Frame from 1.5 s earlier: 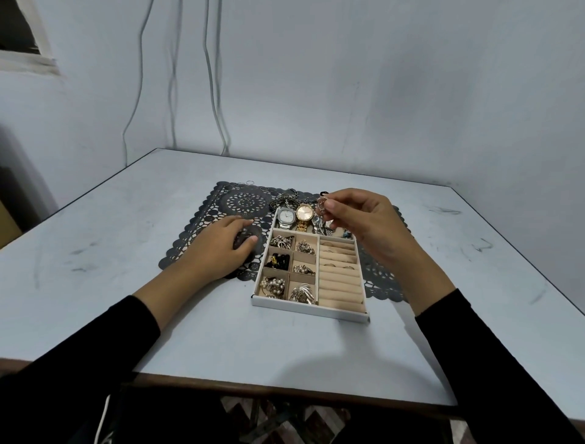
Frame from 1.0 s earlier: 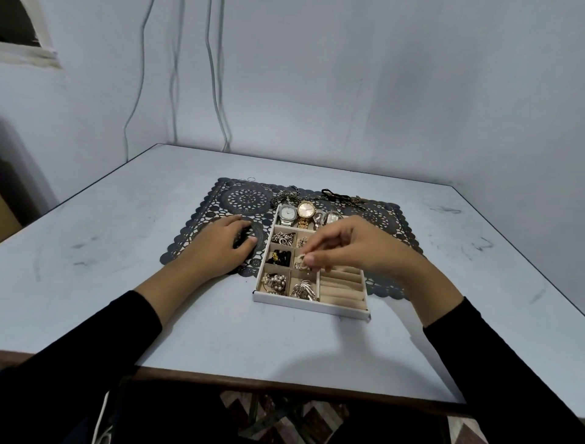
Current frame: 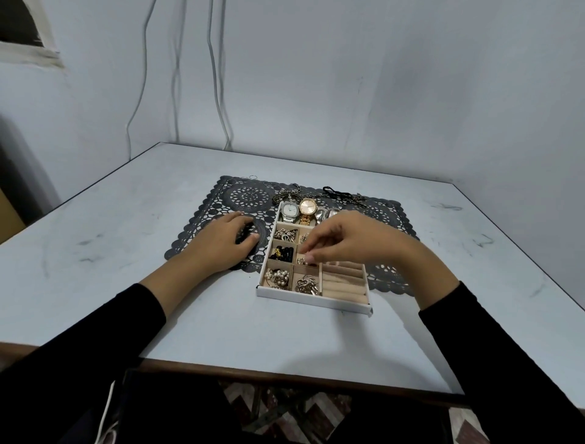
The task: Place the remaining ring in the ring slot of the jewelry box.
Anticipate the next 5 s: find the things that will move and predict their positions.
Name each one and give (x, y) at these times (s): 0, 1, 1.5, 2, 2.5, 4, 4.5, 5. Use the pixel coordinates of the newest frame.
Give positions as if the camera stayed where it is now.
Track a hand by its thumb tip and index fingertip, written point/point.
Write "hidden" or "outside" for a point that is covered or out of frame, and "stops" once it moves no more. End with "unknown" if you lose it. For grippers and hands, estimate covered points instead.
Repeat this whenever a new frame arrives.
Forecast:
thin metal ring: hidden hidden (268, 185) (269, 186) (270, 183) (354, 241) (352, 264) (352, 264)
thin metal ring: hidden hidden (245, 194) (247, 195) (249, 192) (321, 214) stops
left hand: (257, 232)/(252, 216) (245, 191)/(242, 179) (247, 189)/(246, 187) (246, 191)/(244, 188) (248, 189)/(249, 182) (323, 215)/(320, 210) stops
right hand: (305, 258)/(298, 254) (273, 184)/(269, 180) (270, 183)/(266, 182) (270, 185)/(270, 183) (273, 183)/(273, 178) (363, 242)/(363, 236) (359, 264)/(354, 259) (358, 259)/(351, 257)

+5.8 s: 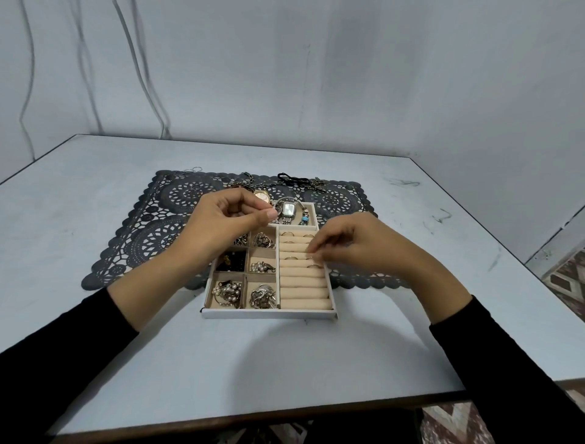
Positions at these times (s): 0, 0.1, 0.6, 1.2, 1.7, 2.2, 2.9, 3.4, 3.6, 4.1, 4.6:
thin metal ring: (278, 212) (280, 216) (293, 247) (296, 263) (294, 264) stops
left hand: (276, 216)/(270, 211) (278, 219)/(273, 215) (295, 248)/(290, 240) (300, 262)/(299, 255) (294, 258)/(299, 257) (293, 260)/(299, 257) (236, 204)/(239, 194) (201, 195)/(192, 177) (202, 193)/(196, 173) (198, 178)/(204, 168) (199, 180)/(201, 177)
right hand: (315, 255)/(308, 251) (319, 235)/(312, 229) (338, 228)/(340, 214) (339, 228)/(341, 217) (338, 228)/(341, 217) (338, 229)/(340, 219) (342, 207)/(343, 199) (278, 174)/(278, 172) (255, 174)/(255, 171) (223, 168)/(218, 164) (211, 168)/(205, 169)

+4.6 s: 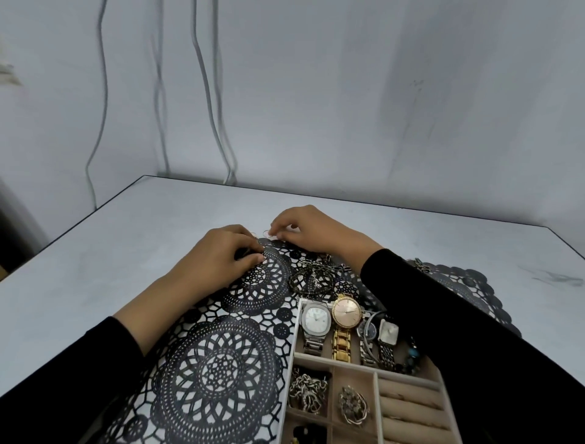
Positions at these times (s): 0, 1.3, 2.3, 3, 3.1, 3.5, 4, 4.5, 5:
thin metal ring: (269, 233) (289, 236) (391, 304) outside outside outside outside outside outside
thin metal ring: (264, 256) (266, 254) (332, 301) (399, 415) (403, 418) (414, 441) (410, 437) stops
left hand: (262, 255)/(265, 249) (262, 257)/(265, 249) (329, 306)/(322, 292) (392, 431)/(381, 402) (397, 433)/(384, 401) outside/(396, 427) outside/(390, 421) stops
right hand: (278, 234)/(271, 234) (290, 236)/(290, 232) (397, 306)/(394, 287) outside outside outside outside outside outside

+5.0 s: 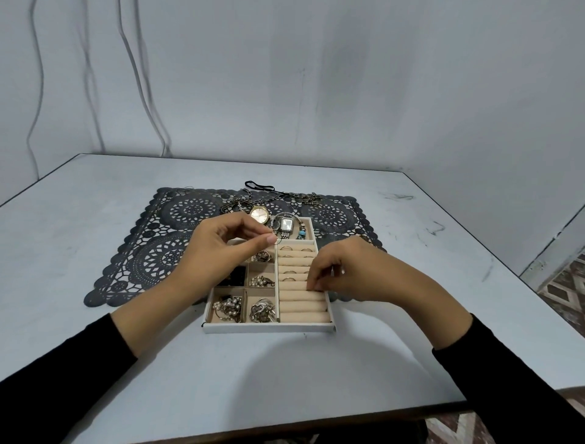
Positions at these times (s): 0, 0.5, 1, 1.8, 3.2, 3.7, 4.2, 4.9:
thin metal ring: (277, 237) (282, 247) (291, 268) (292, 286) (291, 288) stops
left hand: (272, 240)/(269, 234) (280, 249)/(277, 241) (290, 269)/(288, 262) (291, 284)/(296, 278) (292, 283)/(298, 281) (293, 284)/(300, 280) (293, 285)/(300, 283) (244, 219)/(251, 214)
right hand: (321, 282)/(311, 288) (330, 230)/(325, 225) (337, 243)/(339, 230) (337, 243)/(340, 231) (337, 243)/(339, 233) (337, 243)/(338, 233) (337, 243)/(338, 233) (339, 216)/(337, 211)

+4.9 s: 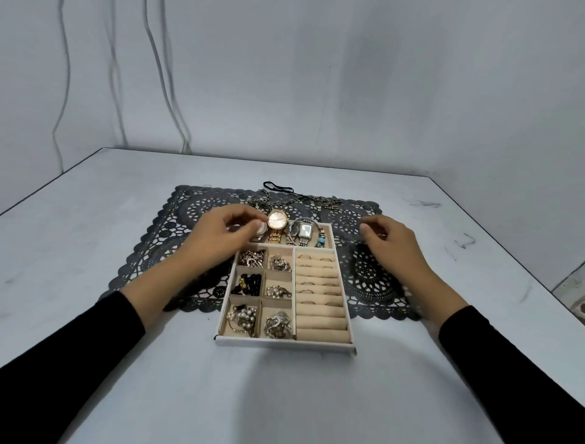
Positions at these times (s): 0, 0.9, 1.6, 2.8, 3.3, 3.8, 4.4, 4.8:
thin metal ring: hidden (209, 184) (211, 184) (230, 184) (264, 185) (316, 221) (339, 280) (333, 313)
thin metal ring: hidden hidden (202, 187) (207, 187) (241, 189) (278, 226) (302, 262) (303, 266)
left hand: (261, 224)/(269, 219) (205, 192)/(204, 181) (199, 189)/(200, 185) (203, 189)/(208, 185) (239, 190)/(236, 188) (275, 230)/(272, 223) (298, 262)/(296, 255) (299, 268)/(296, 258)
right hand: (362, 224)/(359, 219) (223, 186)/(220, 181) (214, 186)/(209, 182) (232, 185)/(233, 182) (269, 187)/(269, 181) (325, 223)/(322, 212) (350, 284)/(347, 275) (343, 314)/(338, 306)

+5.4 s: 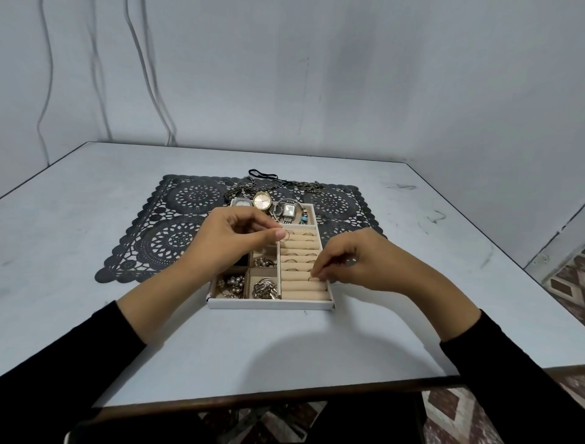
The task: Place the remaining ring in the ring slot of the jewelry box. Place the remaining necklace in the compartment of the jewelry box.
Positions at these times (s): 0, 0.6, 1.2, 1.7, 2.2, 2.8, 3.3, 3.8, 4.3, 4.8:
thin metal ring: (285, 235) (285, 236) (286, 238) (294, 255) (295, 274) (295, 277) stops
left hand: (282, 235)/(280, 230) (281, 236)/(279, 230) (282, 238)/(280, 232) (294, 252)/(292, 246) (298, 272)/(297, 264) (295, 270)/(300, 265) (297, 270)/(301, 267) (297, 275)/(301, 272) (231, 196)/(236, 189) (240, 191)/(245, 179)
right hand: (324, 273)/(314, 273) (322, 277)/(311, 277) (320, 261)/(312, 253) (341, 235)/(341, 221) (340, 237)/(342, 224) (341, 237)/(342, 224) (341, 237)/(341, 225) (341, 237)/(342, 224) (343, 215)/(345, 202) (314, 190)/(313, 179)

